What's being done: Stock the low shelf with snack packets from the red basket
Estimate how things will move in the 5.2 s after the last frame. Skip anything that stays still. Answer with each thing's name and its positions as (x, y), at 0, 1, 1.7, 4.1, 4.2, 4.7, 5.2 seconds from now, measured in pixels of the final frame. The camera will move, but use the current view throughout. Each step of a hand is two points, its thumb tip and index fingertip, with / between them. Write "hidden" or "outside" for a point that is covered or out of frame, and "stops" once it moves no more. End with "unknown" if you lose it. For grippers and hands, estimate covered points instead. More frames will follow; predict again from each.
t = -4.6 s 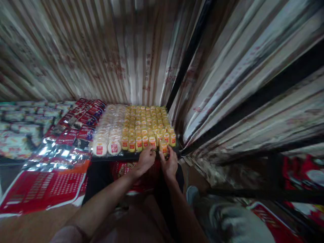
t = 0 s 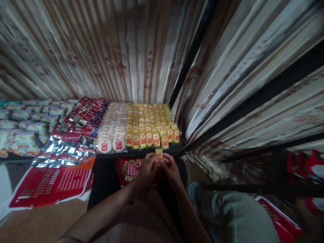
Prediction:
yellow snack packet with red label: (159, 155) (172, 140) stops
left hand: (156, 162)/(162, 156) (166, 152)/(169, 145) (165, 153)/(171, 148) unknown
right hand: (161, 160)/(163, 154) (173, 145)/(177, 139) (171, 147)/(174, 140) (136, 164)/(134, 163) (137, 165)/(133, 162) (136, 174)/(135, 165) (145, 157)/(148, 152)

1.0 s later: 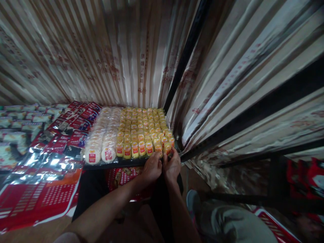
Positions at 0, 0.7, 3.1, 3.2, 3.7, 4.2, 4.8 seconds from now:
yellow snack packet with red label: hidden hidden hidden hidden hidden (139, 161) (143, 153)
right hand: (166, 154)/(172, 148) (165, 156)/(168, 148) (129, 174)/(126, 172) (129, 175)/(126, 172) (126, 187)/(125, 177) (135, 169)/(139, 162) (138, 159)/(143, 154)

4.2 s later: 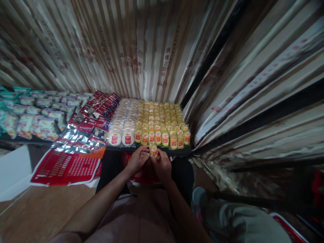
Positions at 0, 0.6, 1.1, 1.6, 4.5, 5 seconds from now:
yellow snack packet with red label: (153, 151) (157, 143) (159, 142) (159, 140) stops
left hand: (149, 155)/(149, 148) (151, 154)/(156, 147) (154, 153)/(159, 147) (153, 153)/(159, 146) (141, 167)/(144, 165) (144, 172)/(147, 164)
right hand: (153, 155)/(156, 150) (156, 146)/(160, 143) (159, 148)/(162, 143) (159, 147)/(160, 142) (144, 165)/(143, 166) (150, 164)/(148, 165)

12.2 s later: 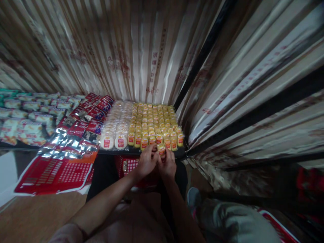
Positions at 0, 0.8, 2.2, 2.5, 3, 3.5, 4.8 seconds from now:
yellow snack packet with red label: (161, 151) (160, 143) (158, 136) stops
left hand: (156, 153)/(157, 145) (156, 155)/(160, 147) (158, 153)/(160, 144) (158, 153)/(160, 143) (152, 151)/(157, 144) (153, 147)/(156, 140) (148, 146)/(149, 137)
right hand: (158, 154)/(164, 148) (160, 151)/(161, 148) (163, 143)/(170, 136) (163, 143)/(171, 135) (157, 140)/(166, 133) (157, 138)/(166, 131) (156, 137)/(165, 131)

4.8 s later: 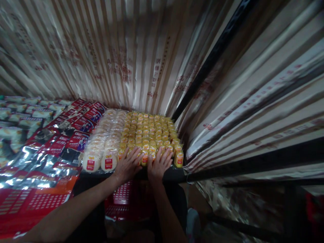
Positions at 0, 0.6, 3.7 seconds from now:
left hand: (141, 167)/(143, 155) (141, 168)/(142, 156) (162, 174)/(166, 163)

